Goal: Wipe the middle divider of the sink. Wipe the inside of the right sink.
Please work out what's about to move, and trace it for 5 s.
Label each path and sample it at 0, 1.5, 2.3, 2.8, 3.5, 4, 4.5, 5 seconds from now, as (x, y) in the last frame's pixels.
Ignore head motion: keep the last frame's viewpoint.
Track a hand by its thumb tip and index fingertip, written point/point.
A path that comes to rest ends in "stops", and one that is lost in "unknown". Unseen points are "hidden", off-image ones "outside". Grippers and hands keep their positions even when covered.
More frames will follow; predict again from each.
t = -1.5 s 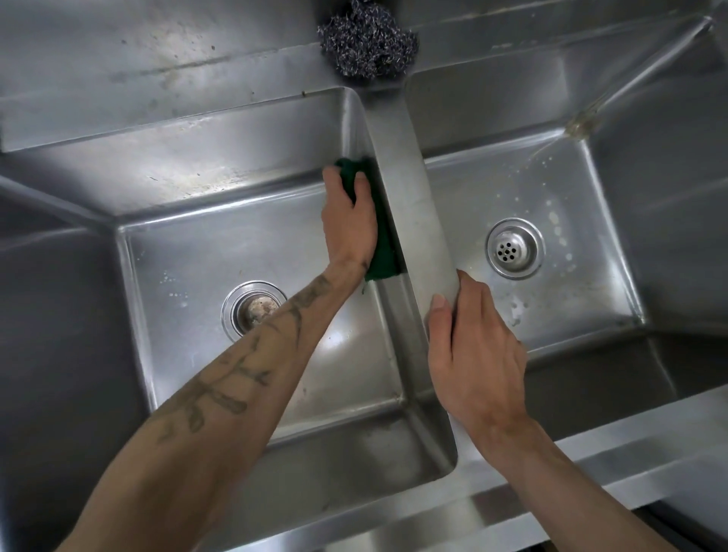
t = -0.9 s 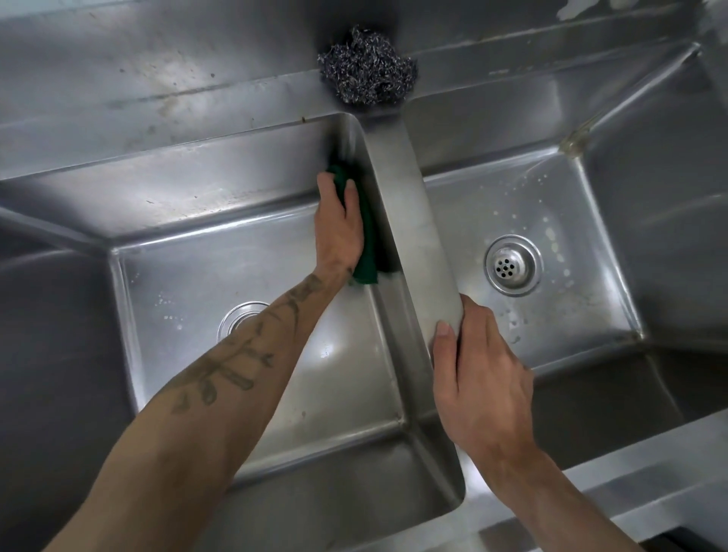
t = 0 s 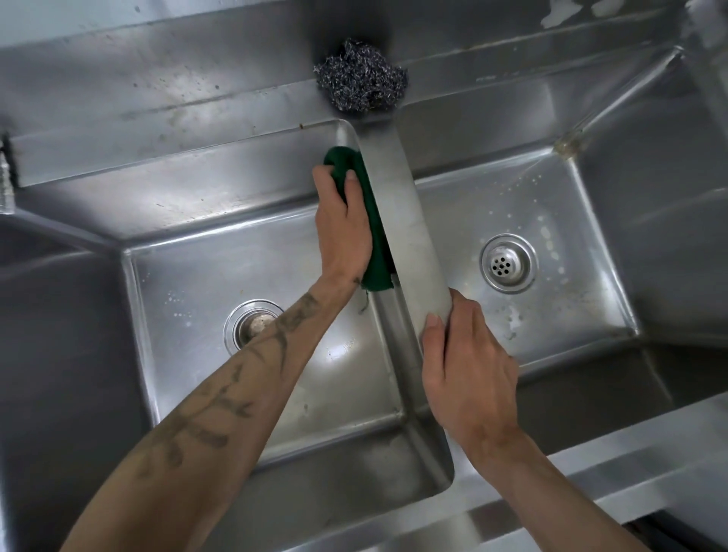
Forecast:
green cleaning cloth: (369, 219) (562, 232) (451, 203) (436, 208) (445, 213) (461, 204) (434, 218) (441, 232)
left hand: (347, 179)/(348, 190) (549, 159)/(546, 174) (421, 192)/(398, 189) (428, 193)/(390, 157) (424, 191)/(389, 152) (428, 188)/(391, 147) stops
right hand: (435, 314)/(440, 300) (590, 222)/(532, 211) (477, 192)/(472, 178) (415, 218)/(402, 195) (413, 227)/(419, 194) (436, 199)/(444, 179) (406, 226)/(401, 203) (418, 248)/(409, 224)

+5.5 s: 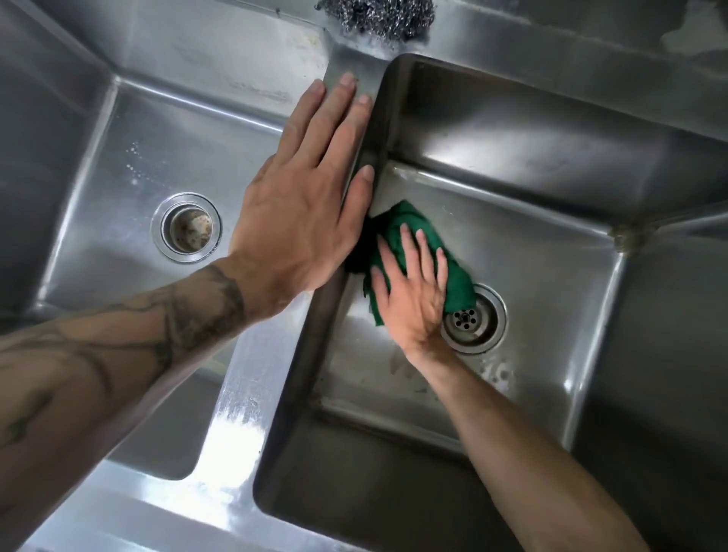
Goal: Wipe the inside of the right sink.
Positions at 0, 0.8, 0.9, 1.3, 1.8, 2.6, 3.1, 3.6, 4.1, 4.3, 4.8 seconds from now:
green cleaning cloth: (412, 264) (389, 305) (391, 317) (377, 341) (383, 358) (383, 379) (373, 379) (408, 356) (442, 394) (450, 395) (497, 387)
left hand: (366, 161)/(355, 88) (367, 161)/(355, 88) (368, 161)/(356, 88) (367, 165)/(353, 93) (324, 290)/(306, 217) stops
right hand: (381, 262)/(388, 234) (362, 303)/(363, 273) (363, 320)/(363, 290) (353, 355)/(346, 326) (358, 381)/(343, 351) (357, 401)/(340, 372) (345, 405)/(328, 386) (383, 368)/(374, 337) (424, 413)/(407, 383) (438, 408)/(418, 382) (480, 392)/(472, 356)

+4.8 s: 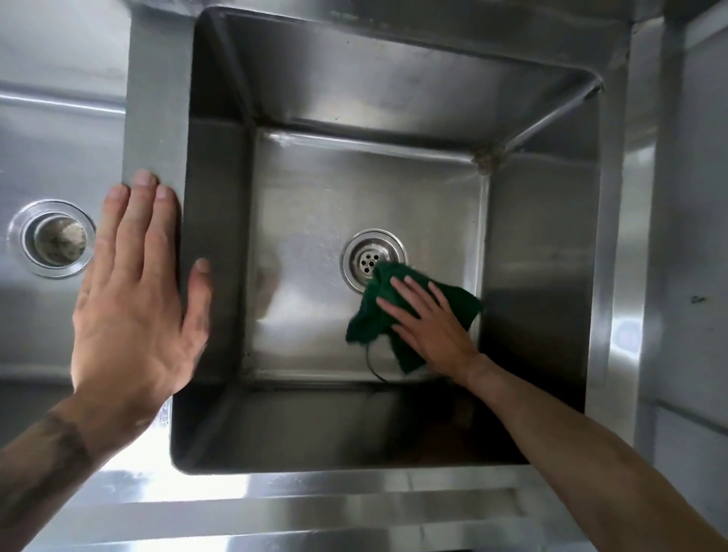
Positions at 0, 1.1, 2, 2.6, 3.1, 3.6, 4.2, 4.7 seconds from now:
green cleaning cloth: (409, 315) (436, 287) (447, 204) (397, 196) (363, 197) (397, 199) (258, 161) (245, 139)
left hand: (192, 255)/(151, 187) (195, 256)/(154, 189) (192, 257)/(157, 188) (193, 259)/(157, 192) (192, 258)/(154, 193) (193, 258)/(158, 191) (193, 262)/(161, 195) (194, 261)/(165, 198)
right hand: (396, 324)/(383, 295) (422, 293)/(428, 264) (431, 193)/(446, 171) (383, 188)/(394, 166) (345, 186)/(358, 167) (383, 181)/(396, 172) (248, 128)/(263, 124) (234, 110)/(236, 107)

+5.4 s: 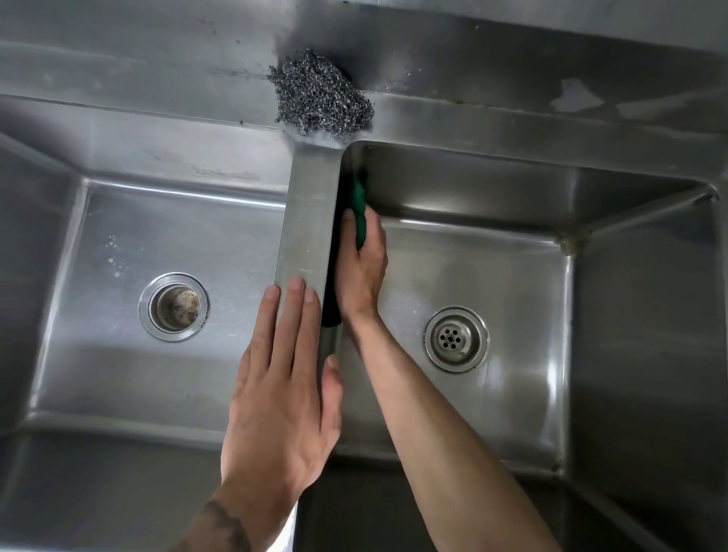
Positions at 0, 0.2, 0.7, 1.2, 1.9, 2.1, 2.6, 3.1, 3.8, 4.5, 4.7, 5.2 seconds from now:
green cleaning cloth: (354, 239) (351, 251) (341, 301) (337, 330) (334, 340) (333, 390) (328, 417) (334, 432) (359, 476) (400, 506) (416, 483) (444, 495)
left hand: (323, 354)/(303, 295) (321, 355)/(303, 295) (318, 351)/(304, 293) (301, 348)/(299, 294) (306, 345)/(299, 290) (309, 354)/(300, 292) (306, 345)/(301, 290) (308, 347)/(302, 291) (313, 462)/(284, 401) (342, 537)/(289, 473) stops
right hand: (351, 216)/(348, 206) (348, 232)/(350, 222) (338, 298)/(335, 286) (331, 329)/(328, 306) (334, 328)/(336, 310) (329, 364)/(326, 338) (323, 393)/(322, 364) (326, 443)/(332, 425) (353, 471)/(342, 449) (415, 505)/(394, 487) (424, 476)/(402, 458) (460, 496)/(428, 476)

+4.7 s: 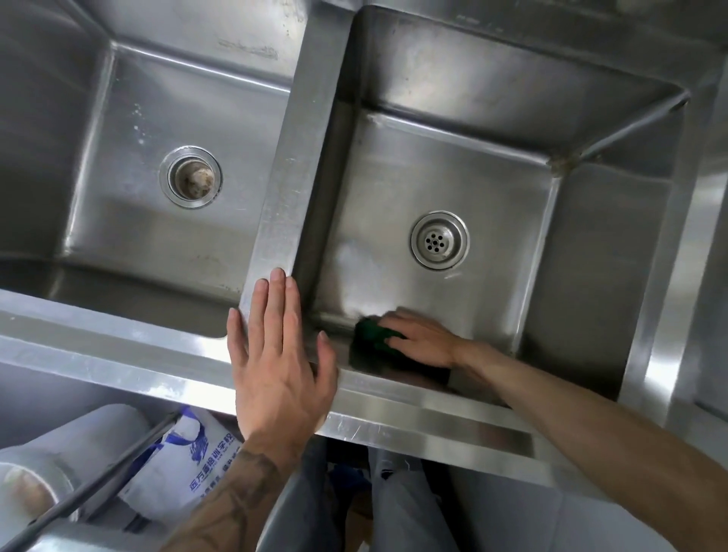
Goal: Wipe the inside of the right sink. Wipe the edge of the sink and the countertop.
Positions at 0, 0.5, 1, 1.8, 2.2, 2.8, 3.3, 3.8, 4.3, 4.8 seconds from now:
green cleaning cloth: (384, 344) (406, 350) (425, 354) (450, 359) (471, 368) (503, 360) (520, 344) (525, 336) (536, 336) (549, 327)
left hand: (318, 335)/(281, 281) (316, 334)/(279, 281) (316, 334)/(278, 281) (315, 335)/(279, 281) (315, 337)/(281, 282) (437, 346)/(423, 320) (526, 322)/(525, 329) (535, 321)/(521, 317) (545, 316)/(532, 324) (555, 305)/(545, 312)
right hand: (391, 337)/(376, 326) (418, 351)/(395, 337) (436, 348)/(414, 339) (458, 357)/(438, 351) (479, 361)/(460, 357) (509, 354)/(489, 334) (580, 351)/(592, 319) (659, 365)/(714, 354) (660, 355)/(712, 350) (655, 346)/(710, 335)

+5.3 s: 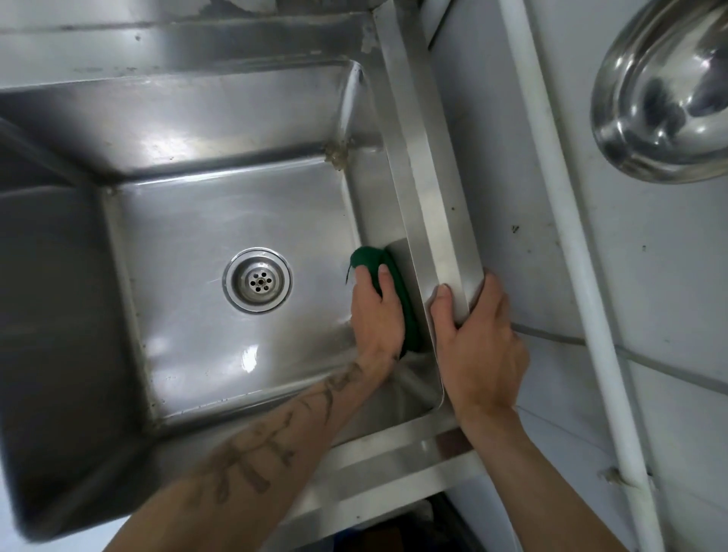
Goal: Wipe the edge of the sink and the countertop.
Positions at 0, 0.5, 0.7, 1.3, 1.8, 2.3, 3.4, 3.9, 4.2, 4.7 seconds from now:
green cleaning cloth: (389, 298) (392, 257) (385, 247) (374, 231) (371, 200) (363, 170) (358, 131) (410, 80) (396, 86) (393, 86)
left hand: (382, 266)/(388, 278) (381, 227)/(391, 242) (373, 220)/(383, 232) (362, 200)/(368, 214) (362, 165)/(368, 182) (354, 142)/(359, 156) (348, 102)/(354, 122) (412, 41)/(390, 15) (434, 80)/(433, 60) (439, 76)/(450, 42)
right hand: (445, 285)/(481, 275) (445, 285)/(481, 280) (444, 285)/(481, 280) (442, 285)/(490, 256) (441, 289)/(477, 253) stops

